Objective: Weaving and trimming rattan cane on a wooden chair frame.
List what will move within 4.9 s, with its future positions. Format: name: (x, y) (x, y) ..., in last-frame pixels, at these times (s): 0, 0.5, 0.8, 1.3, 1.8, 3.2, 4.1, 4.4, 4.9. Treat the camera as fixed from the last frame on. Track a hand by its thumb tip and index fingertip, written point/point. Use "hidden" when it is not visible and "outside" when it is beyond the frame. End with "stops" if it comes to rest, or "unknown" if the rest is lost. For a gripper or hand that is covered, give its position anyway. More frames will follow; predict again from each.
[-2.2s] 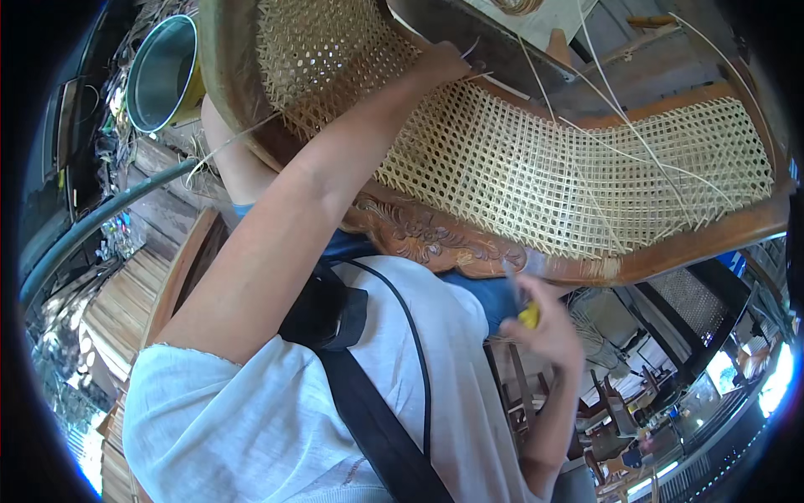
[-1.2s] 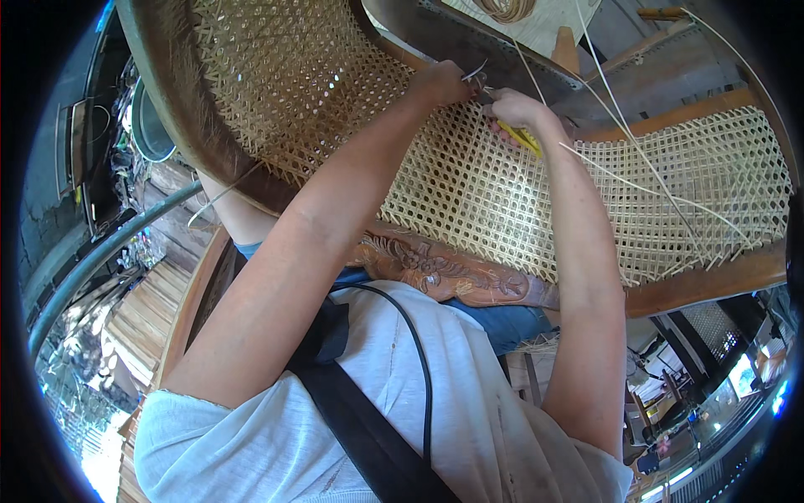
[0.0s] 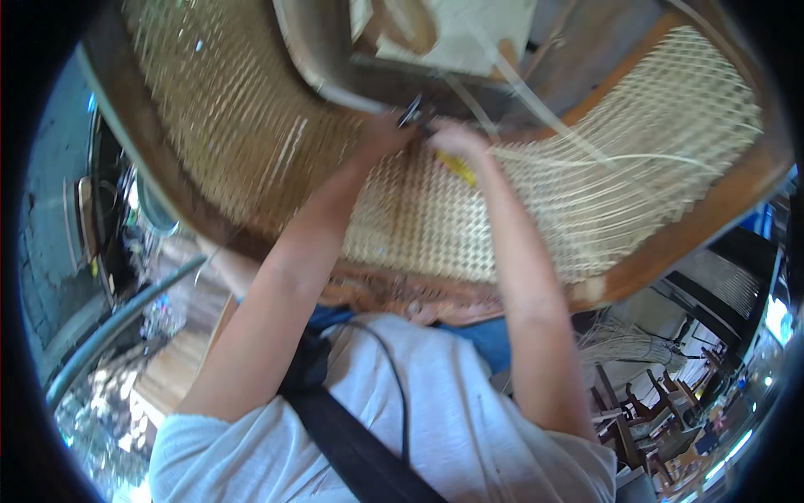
yellow-handled pliers: (452, 157) (437, 165) (455, 206) (692, 434) hidden (302, 302) (277, 287) (285, 293) hidden
small metal caning knife: (410, 113) (408, 122) (410, 123) (383, 152) hidden (233, 240) (230, 235) (230, 242) (220, 236)
left hand: (419, 125)/(409, 126) (406, 136)/(399, 132) (405, 132)/(401, 128) (386, 159)/(382, 153) (343, 250)/(349, 260) (235, 238)/(229, 227) (234, 232)/(227, 227) (239, 237)/(233, 233) (207, 241)/(210, 228)
right hand: (433, 147)/(420, 133) (419, 145)/(406, 134) (431, 174)/(428, 160) (724, 431)/(742, 398) unknown

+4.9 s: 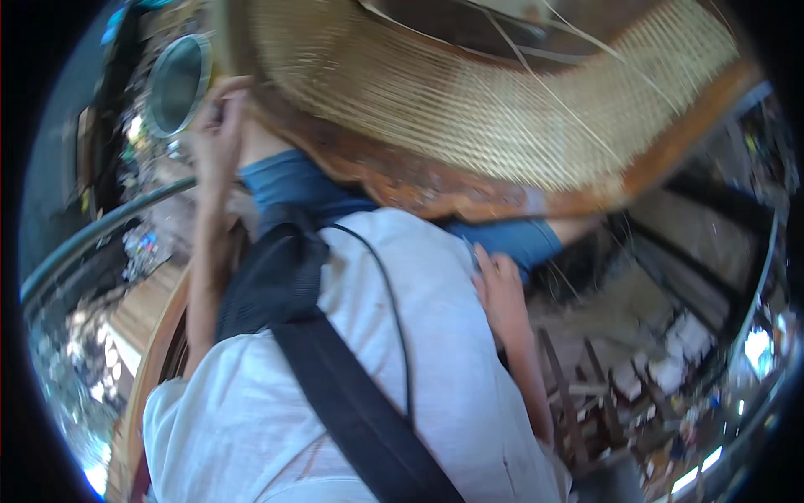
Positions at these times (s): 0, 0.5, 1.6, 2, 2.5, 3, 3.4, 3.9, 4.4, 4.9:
small metal caning knife: (250, 98) (240, 95) (245, 96) (246, 95) (247, 97) (249, 93) (247, 94) (305, 100) (499, 133) (591, 110)
short rattan cane strand: hidden hidden hidden hidden hidden hidden hidden (241, 164) (414, 96) (431, 94)
left hand: (239, 91)/(246, 79) (272, 92)/(245, 75) (280, 94)/(256, 84) (279, 90)/(257, 76) (278, 105)/(262, 97) (285, 102)/(261, 86) (280, 102)/(263, 90) (300, 115)/(281, 71) (400, 98)/(416, 94) (360, 117)/(359, 124)
right hand: (477, 279)/(480, 249) (302, 96)/(298, 87) (302, 90)/(292, 81) (301, 88)/(296, 81) (297, 84)/(297, 81) (301, 84)/(304, 83) (298, 84)/(302, 81) (315, 110)/(315, 99) (535, 98)/(509, 98) (571, 90)/(569, 101)

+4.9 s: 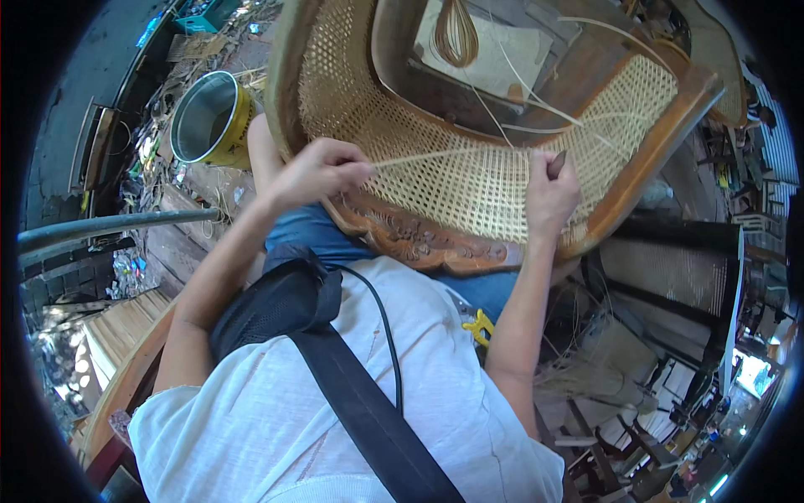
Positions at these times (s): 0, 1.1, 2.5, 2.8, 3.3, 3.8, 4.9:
small metal caning knife: (555, 165) (376, 171) (331, 166) (327, 162) hidden hidden hidden
short rattan cane strand: (427, 156) (228, 159) (223, 160) (229, 153) (238, 144) (237, 141) (249, 129)
left hand: (369, 171)/(367, 178) (318, 139)/(313, 139) (304, 141)/(297, 140) (305, 140)/(297, 139) (303, 145)/(296, 143) (301, 143)/(294, 140) (306, 145)/(304, 142)
right hand: (538, 150)/(537, 160) (381, 177)/(379, 177) (334, 169)/(340, 166) (328, 164)/(335, 163) stops

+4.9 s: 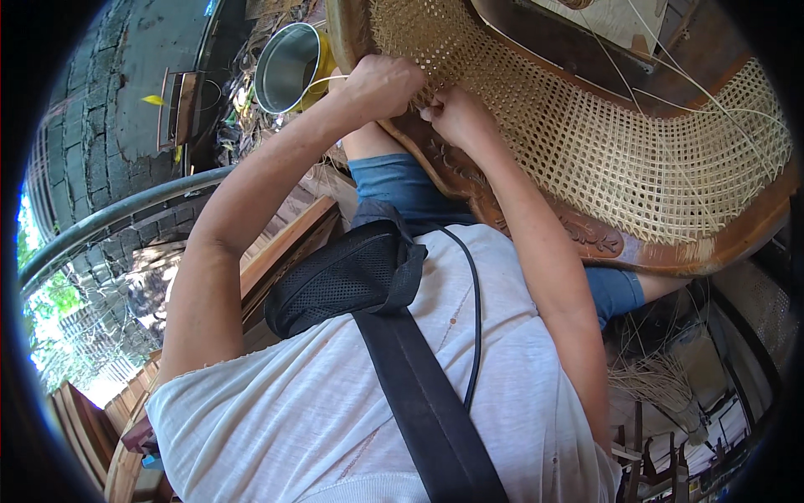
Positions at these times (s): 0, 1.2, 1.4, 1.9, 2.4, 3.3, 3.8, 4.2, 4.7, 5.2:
small metal caning knife: hidden hidden hidden (450, 98) (455, 96) (468, 97) (468, 119) (458, 131) (462, 140) (458, 138)
short rattan cane strand: (329, 79) (312, 130) (309, 138) (374, 113) (382, 113) (348, 64) (420, 136) (426, 148) (436, 151) (439, 148)
left hand: (399, 94)/(397, 89) (392, 102)/(386, 100) (392, 112)/(391, 114) (358, 124)/(354, 123) (369, 121)/(361, 118) (311, 77)/(300, 81) (401, 144)/(399, 141) (423, 151)/(416, 145) (431, 156)/(420, 152) (435, 156)/(427, 154)
right hand: (427, 116)/(437, 114) (427, 105)/(441, 91) (433, 108)/(451, 106) (426, 110)/(440, 106) (444, 102)/(457, 101) (452, 104)/(460, 107) (442, 129)/(449, 133) (439, 144)/(453, 147) (452, 149)/(465, 148) (452, 144)/(467, 144)

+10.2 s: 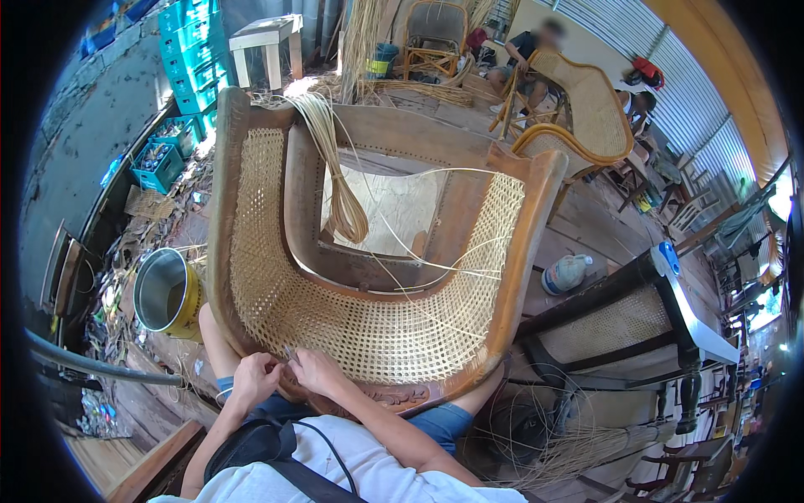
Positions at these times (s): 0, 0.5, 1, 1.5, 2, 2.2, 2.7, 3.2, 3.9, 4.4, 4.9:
small metal caning knife: (293, 356) (293, 356) (293, 357) (293, 356) (293, 355) (293, 356) (287, 353) (294, 362) (279, 371) (278, 363) (284, 360)
short rattan cane strand: (283, 365) (283, 365) (283, 366) (283, 363) (283, 364) (283, 364) (281, 362) (248, 371) (238, 383) (239, 377) (241, 371)
left hand: (280, 367)/(275, 367) (281, 367)/(275, 368) (280, 368)/(275, 368) (280, 368)/(276, 369) (280, 367)/(278, 365) (279, 367)/(279, 364) (279, 365)/(277, 363) (141, 251)/(150, 232) (151, 122)/(163, 110) (172, 184)/(181, 174) (193, 219)/(200, 211)
right hand: (291, 360)/(301, 359) (291, 360)/(301, 358) (291, 361)/(301, 359) (291, 360)/(301, 358) (290, 359)/(300, 358) (290, 360)/(300, 358) (288, 359)/(298, 357) (289, 365)/(298, 366) (279, 376)/(287, 377) (279, 372)/(288, 374) (286, 370)/(296, 372)

